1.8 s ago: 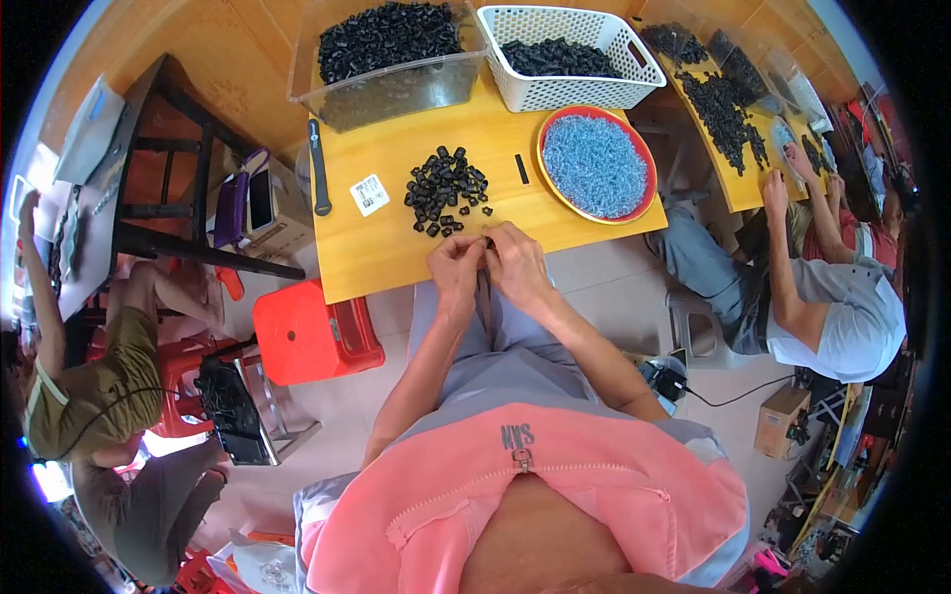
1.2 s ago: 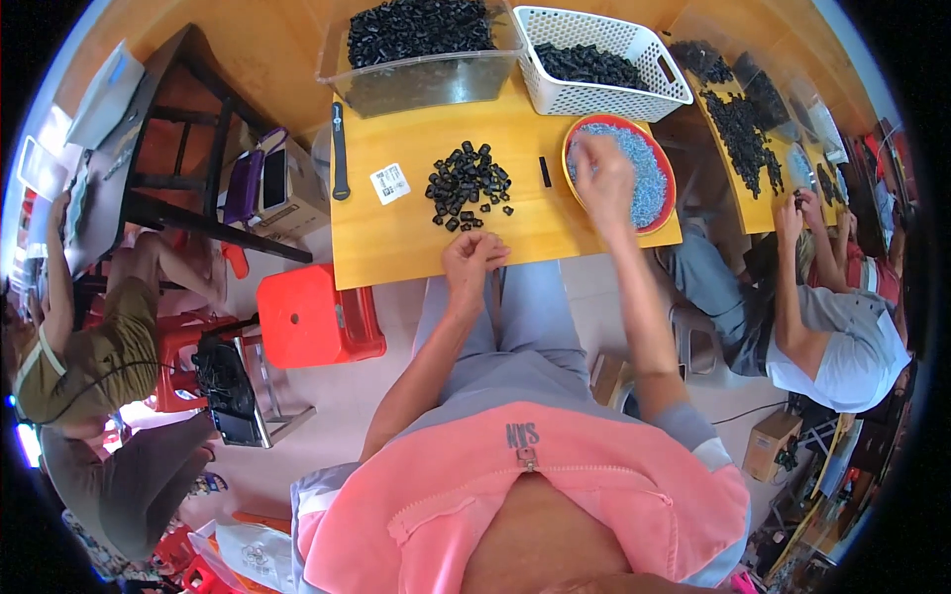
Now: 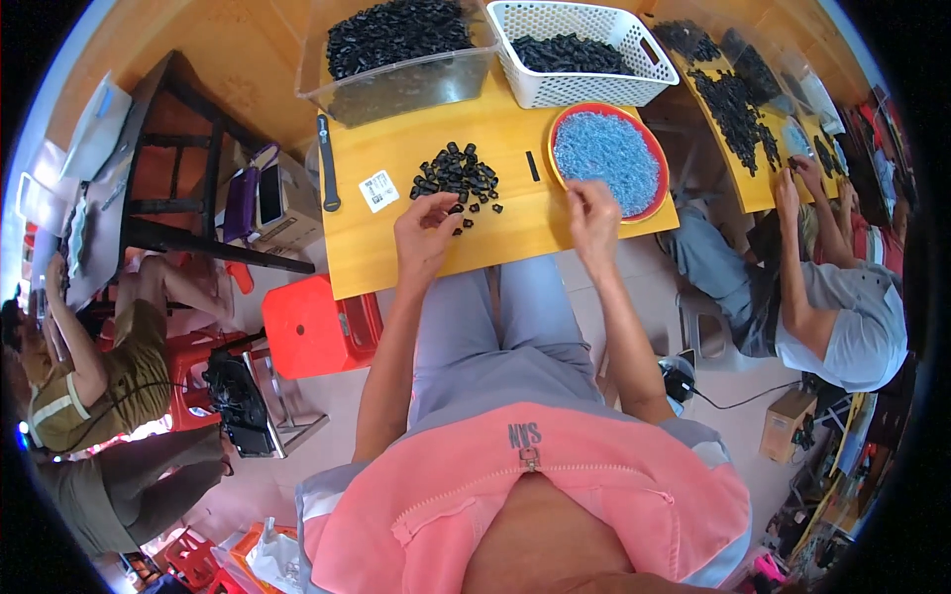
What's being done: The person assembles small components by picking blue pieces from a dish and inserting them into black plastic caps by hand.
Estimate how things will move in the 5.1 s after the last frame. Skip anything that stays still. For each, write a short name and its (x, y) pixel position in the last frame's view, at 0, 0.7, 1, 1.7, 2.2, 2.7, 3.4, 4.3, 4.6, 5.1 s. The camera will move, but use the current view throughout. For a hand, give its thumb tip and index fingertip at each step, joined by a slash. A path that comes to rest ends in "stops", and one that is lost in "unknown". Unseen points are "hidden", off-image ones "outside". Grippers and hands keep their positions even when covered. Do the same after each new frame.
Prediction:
black plastic cap: (455, 209) (471, 229) (465, 230) (496, 234) (488, 244) (482, 242) (477, 237) (489, 239) (493, 236) (498, 228)
short black plastic cap: (496, 208) (496, 208) (496, 208) (496, 208) (496, 208) (495, 207) (496, 226) (495, 237) (497, 234) (503, 227)
small translucent blue piece: hidden hidden (601, 173) (502, 228) (494, 242) hidden hidden hidden hidden hidden
left hand: (459, 219)/(455, 200) (472, 235)/(470, 223) (467, 238)/(465, 226) (498, 244)/(495, 228) (489, 252)/(482, 241) (483, 248)/(478, 237) (476, 244)/(473, 235) (489, 244)/(486, 236) (495, 239)/(494, 235) (496, 237)/(493, 233)
right hand: (570, 196)/(569, 190) (593, 191)/(595, 184) (606, 178)/(604, 177) (511, 232)/(511, 227) (503, 244)/(502, 237) (502, 213)/(506, 205) (502, 227)/(499, 219) (501, 236)/(499, 232) (505, 233)/(503, 231) (503, 241)/(501, 216)

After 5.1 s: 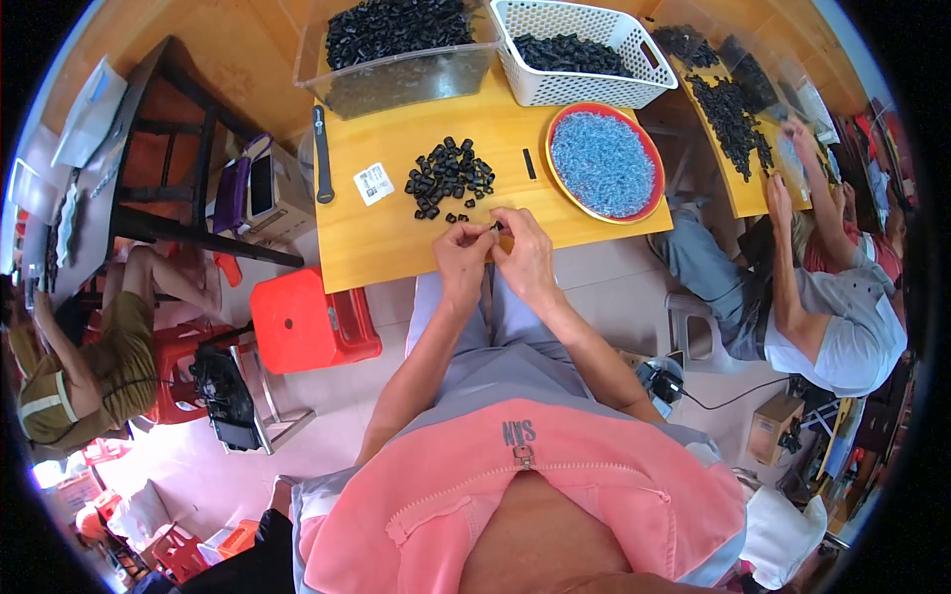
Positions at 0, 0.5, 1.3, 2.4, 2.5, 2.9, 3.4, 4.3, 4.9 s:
black plastic cap: hidden hidden hidden hidden hidden (435, 214) (486, 230) (476, 245) (441, 240)
small translucent blue piece: hidden hidden hidden hidden hidden (601, 159) (519, 205) (478, 242) hidden
left hand: (492, 235)/(489, 230) (485, 230)/(485, 231) (471, 231)/(472, 231) (431, 213)/(431, 204) (428, 212)/(428, 204) (429, 217)/(430, 208) (475, 230)/(481, 222) (471, 248)/(471, 239) (433, 245)/(434, 235)
right hand: (499, 239)/(498, 213) (499, 239)/(492, 224) (561, 180)/(557, 173) (597, 179)/(597, 172) (598, 177)/(600, 168) (605, 160)/(603, 159) (527, 204)/(520, 199) (488, 248)/(485, 241) (473, 226)/(464, 218)

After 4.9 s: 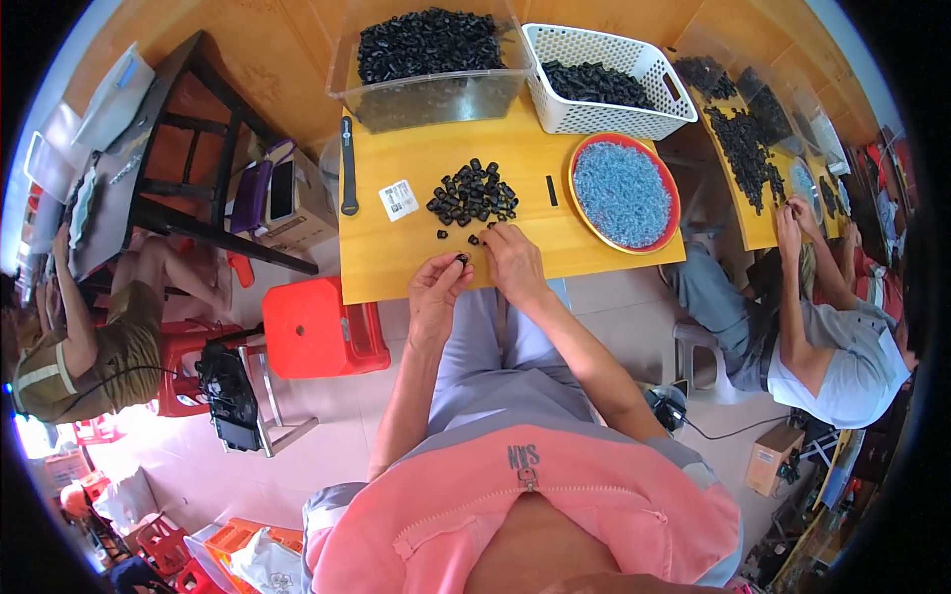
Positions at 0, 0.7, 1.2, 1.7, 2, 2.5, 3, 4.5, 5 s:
black plastic cap: (462, 260) (495, 259) (500, 268) (503, 266) (506, 269) (508, 267) (512, 261) (605, 111) hidden
short black plastic cap: (496, 246) (511, 253) (507, 262) (515, 260) (513, 266) (512, 266) (516, 260) hidden hidden
left hand: (455, 264)/(456, 254) (486, 263)/(488, 254) (494, 271)/(496, 263) (498, 269)/(499, 261) (498, 271)/(500, 262) (503, 272)/(505, 266) (509, 264)/(509, 263) (496, 260)/(498, 261) (434, 246)/(434, 242)
right hand: (494, 248)/(486, 239) (515, 257)/(512, 246) (514, 264)/(509, 256) (521, 264)/(517, 255) (520, 267)/(516, 259) (519, 266)/(517, 264) (523, 261)/(521, 255) (603, 117)/(610, 99) (557, 237)/(556, 232)

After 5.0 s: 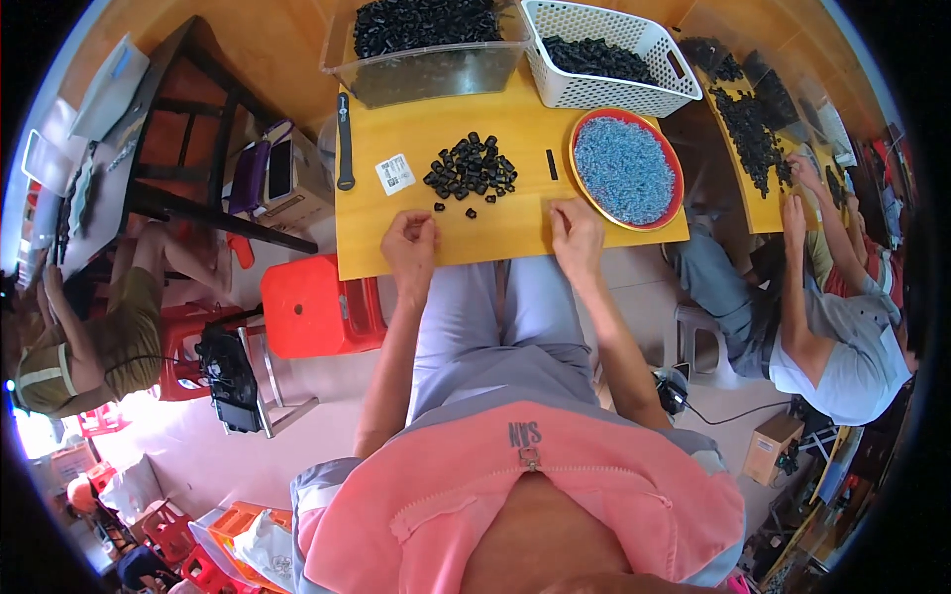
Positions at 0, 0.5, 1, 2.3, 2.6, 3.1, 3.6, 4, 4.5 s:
black plastic cap: hidden (432, 179) (446, 217) (491, 231) (498, 237) (501, 246) (456, 229) (443, 225) (472, 229)
short black plastic cap: (471, 212) (471, 212) (471, 212) (471, 212) (471, 212) (471, 212) (471, 212) (482, 216) (496, 221)
small translucent blue piece: hidden hidden hidden (553, 205) (504, 231) (506, 243) hidden hidden hidden
left hand: (431, 221)/(430, 217) (436, 185)/(427, 174) (443, 216)/(439, 216) (488, 240)/(485, 228) (499, 246)/(497, 231) (501, 254)/(501, 242) (458, 237)/(454, 228) (444, 232)/(440, 222) (468, 236)/(469, 223)

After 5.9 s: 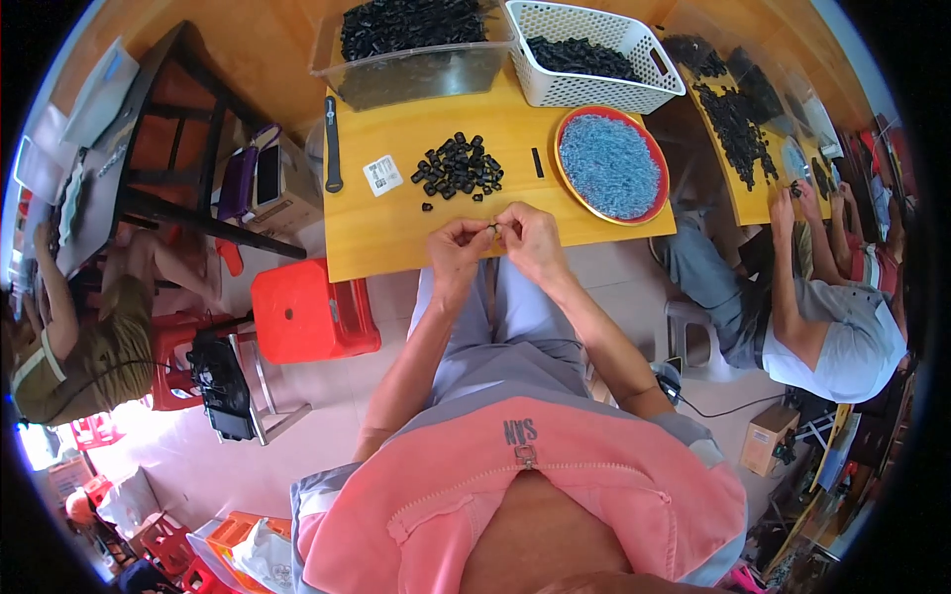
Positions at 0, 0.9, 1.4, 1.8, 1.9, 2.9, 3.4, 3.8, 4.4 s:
black plastic cap: (492, 226) (499, 225) (497, 227) (491, 225) (492, 229) (495, 230) (494, 229) (494, 227) (560, 49)
right hand: (506, 228)/(502, 223) (501, 233)/(505, 216) (500, 235)/(502, 217) (499, 233)/(499, 218) (502, 231)/(500, 221) (506, 229)/(502, 225) (491, 237)/(497, 222) (495, 237)/(498, 222) (564, 66)/(565, 40)

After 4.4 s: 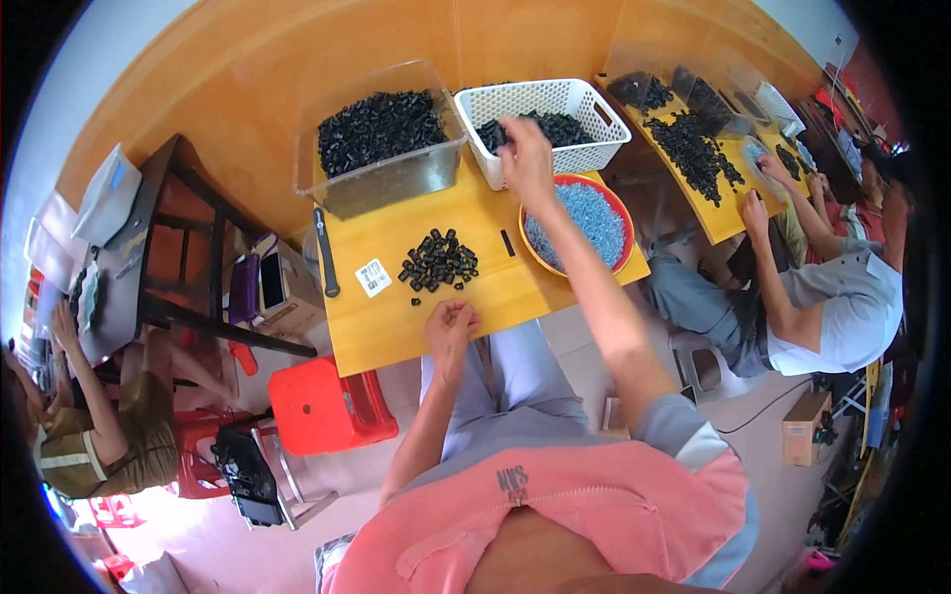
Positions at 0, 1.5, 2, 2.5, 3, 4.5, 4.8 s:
black plastic cap: (415, 301) hidden hidden (420, 299) (432, 298) (462, 305) (470, 317)
small translucent blue piece: hidden hidden hidden hidden (572, 228) (468, 298) (472, 313)
left hand: (466, 306)/(466, 304) (417, 295)/(409, 291) (412, 287)/(407, 286) (414, 294)/(414, 289) (426, 298)/(426, 295) (453, 306)/(452, 301) (467, 320)/(467, 312)
right hand: (509, 150)/(504, 125) (496, 291)/(493, 286) (496, 294)/(493, 290) (572, 241)/(572, 233) (576, 225)/(571, 225) (473, 297)/(472, 295) (475, 311)/(479, 308)

